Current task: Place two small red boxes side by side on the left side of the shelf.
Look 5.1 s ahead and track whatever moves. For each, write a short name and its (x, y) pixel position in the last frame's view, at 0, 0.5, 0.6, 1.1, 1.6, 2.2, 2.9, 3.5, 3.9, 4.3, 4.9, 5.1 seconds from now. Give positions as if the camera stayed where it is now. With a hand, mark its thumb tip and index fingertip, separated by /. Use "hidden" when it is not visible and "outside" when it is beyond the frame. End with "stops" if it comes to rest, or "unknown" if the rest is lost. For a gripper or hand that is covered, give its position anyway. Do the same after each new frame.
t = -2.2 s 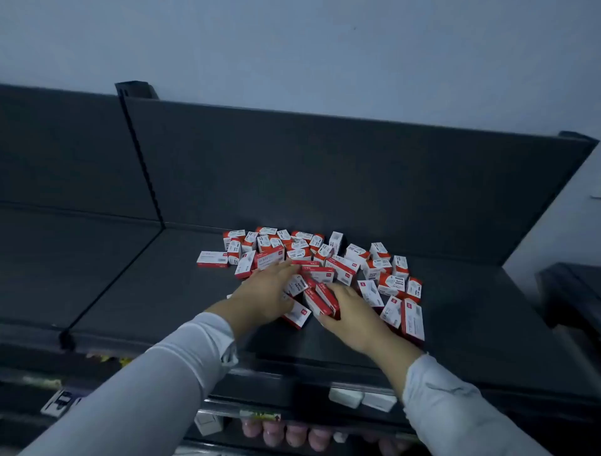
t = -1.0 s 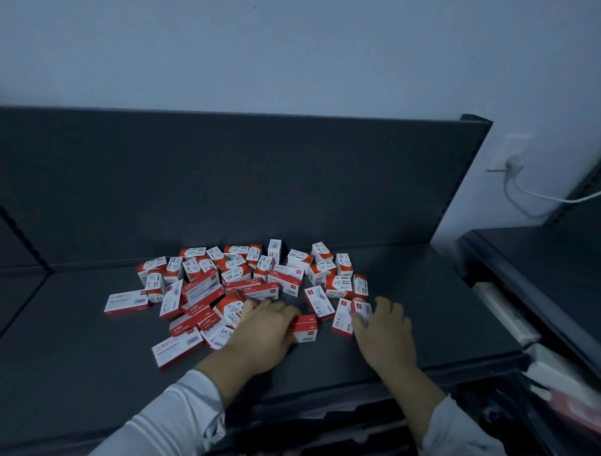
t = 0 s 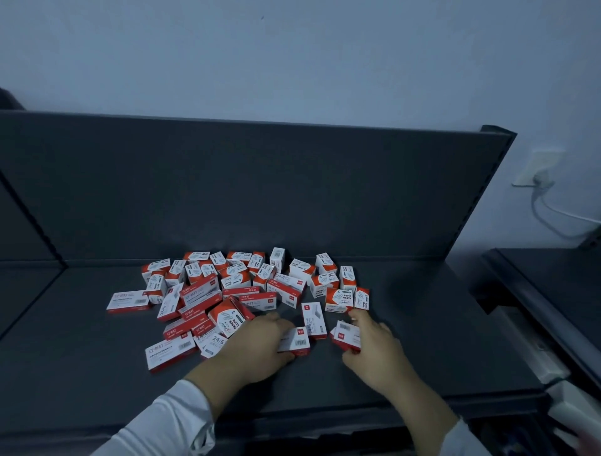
small red-and-white box stack: (294, 340) (291, 332) (288, 324) (191, 318) outside outside outside outside outside outside outside outside
small red-and-white box stack: (347, 336) (351, 329) (345, 321) (239, 313) outside outside outside outside outside outside outside outside
left hand: (295, 350)/(299, 328) (298, 344)/(294, 330) (294, 337)/(292, 312) (188, 342)/(181, 309) outside outside outside outside outside outside outside outside
right hand: (348, 348)/(347, 311) (347, 339)/(349, 323) (337, 333)/(337, 314) (233, 325)/(231, 300) outside outside outside outside outside outside outside outside

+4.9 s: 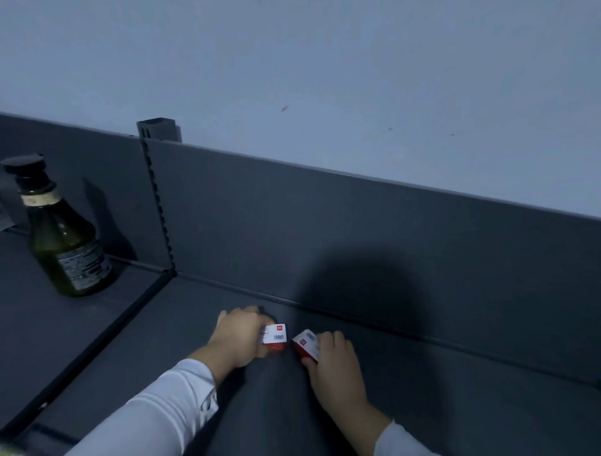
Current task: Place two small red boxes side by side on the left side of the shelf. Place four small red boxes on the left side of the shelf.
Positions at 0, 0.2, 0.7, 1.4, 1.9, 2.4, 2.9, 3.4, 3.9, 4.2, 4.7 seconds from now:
small red-and-white box stack: (273, 336) (280, 319) (289, 315) (297, 310) (283, 305) (283, 305) hidden hidden hidden hidden hidden
small red-and-white box stack: (306, 345) (306, 329) (310, 318) (316, 322) (316, 322) (316, 322) hidden hidden hidden hidden hidden
left hand: (274, 344)/(273, 329) (279, 323)/(280, 309) (284, 316)/(285, 295) (301, 306)/(303, 288) (383, 350)/(387, 312) outside outside outside outside outside outside
right hand: (301, 356)/(314, 343) (303, 336)/(315, 326) (309, 325)/(319, 313) (334, 332)/(356, 306) (441, 390)/(470, 357) outside outside outside outside outside outside

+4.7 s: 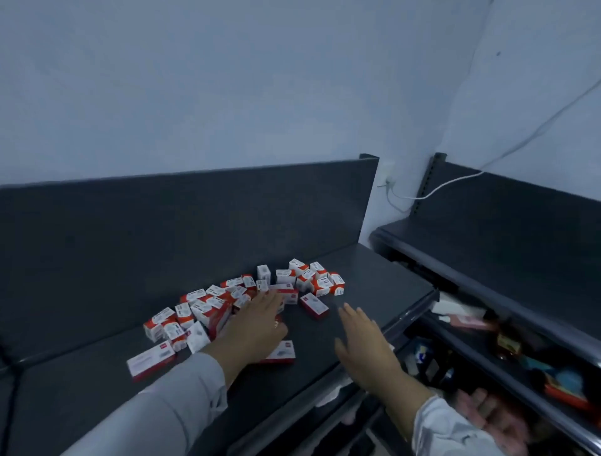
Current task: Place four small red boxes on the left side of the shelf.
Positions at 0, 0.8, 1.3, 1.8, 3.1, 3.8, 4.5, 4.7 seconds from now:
small red-and-white box stack: (314, 305) (314, 305) (312, 304) (320, 301) (306, 329) (305, 329) (306, 320) (297, 311)
small red-and-white box stack: hidden hidden hidden (285, 302) (284, 304) (319, 304) (332, 296) (332, 291)
left hand: (284, 318)/(283, 286) (285, 369)/(293, 320) (311, 343)/(302, 330) (319, 328)/(306, 302) (312, 336)/(301, 321) (313, 336)/(302, 321) (319, 323)/(303, 305) (310, 314)/(295, 295)
right hand: (337, 333)/(341, 301) (324, 336)/(325, 307) (322, 317)/(313, 297) (330, 304)/(328, 300) (287, 304)/(286, 299) (323, 298)/(312, 301) (331, 305)/(318, 286) (332, 300)/(317, 280)

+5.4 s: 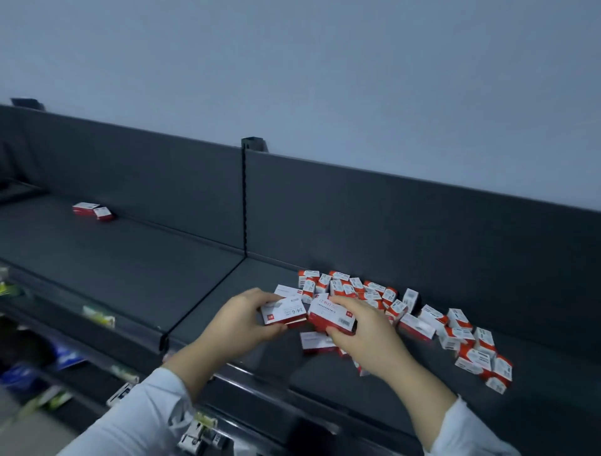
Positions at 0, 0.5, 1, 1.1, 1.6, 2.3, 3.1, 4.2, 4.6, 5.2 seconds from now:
small red-and-white box stack: (284, 311) (117, 296) (43, 273) (40, 262) (35, 230) outside (11, 208) (48, 210) (57, 207) (59, 207)
small red-and-white box stack: (332, 316) (180, 305) (105, 272) (97, 262) (83, 229) (38, 220) (51, 216) (73, 223) (80, 219) (80, 219)
left hand: (284, 327)/(284, 301) (124, 310)/(131, 287) (50, 288)/(57, 267) (46, 277)/(51, 258) (38, 240)/(39, 227) outside/(4, 210) (18, 217)/(24, 207) (54, 220)/(58, 210) (62, 217)/(68, 207) (63, 217)/(70, 207)
right hand: (329, 325)/(327, 293) (175, 318)/(177, 289) (103, 283)/(100, 261) (97, 273)/(90, 253) (82, 236)/(75, 222) (34, 227)/(35, 212) (45, 220)/(46, 210) (63, 226)/(79, 218) (70, 223)/(84, 218) (67, 221)/(87, 216)

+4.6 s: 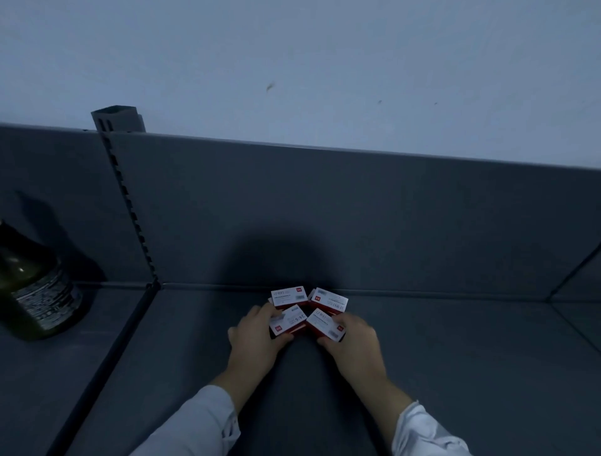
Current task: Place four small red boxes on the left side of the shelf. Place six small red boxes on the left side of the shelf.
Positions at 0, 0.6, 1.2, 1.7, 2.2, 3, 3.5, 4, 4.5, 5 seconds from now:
left hand: (291, 331)/(282, 310) (293, 332)/(282, 308) (320, 317)/(316, 280) (435, 350)/(429, 308) outside outside outside outside outside outside
right hand: (320, 340)/(331, 321) (315, 338)/(329, 315) (375, 330)/(385, 294) (500, 371)/(509, 329) outside outside outside outside outside outside

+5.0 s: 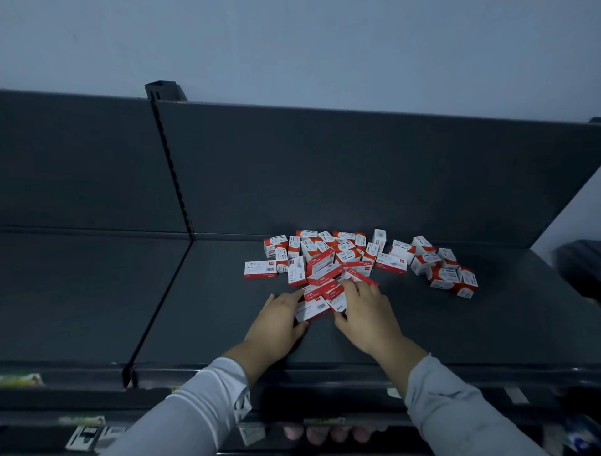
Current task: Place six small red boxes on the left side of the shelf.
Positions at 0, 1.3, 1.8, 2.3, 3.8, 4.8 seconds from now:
small red-and-white box stack: (312, 308) (285, 311) (283, 309) (282, 309) (277, 311) (74, 285)
small red-and-white box stack: (338, 300) (325, 293) (316, 290) (336, 287) (322, 310) (128, 279)
left hand: (307, 318)/(310, 284) (278, 321)/(283, 297) (277, 321)/(282, 298) (276, 320)/(281, 297) (274, 319)/(272, 293) (56, 304)/(61, 273)
right hand: (333, 309)/(341, 281) (308, 291)/(331, 280) (300, 289)/(333, 270) (322, 294)/(347, 271) (322, 322)/(321, 297) (132, 296)/(131, 266)

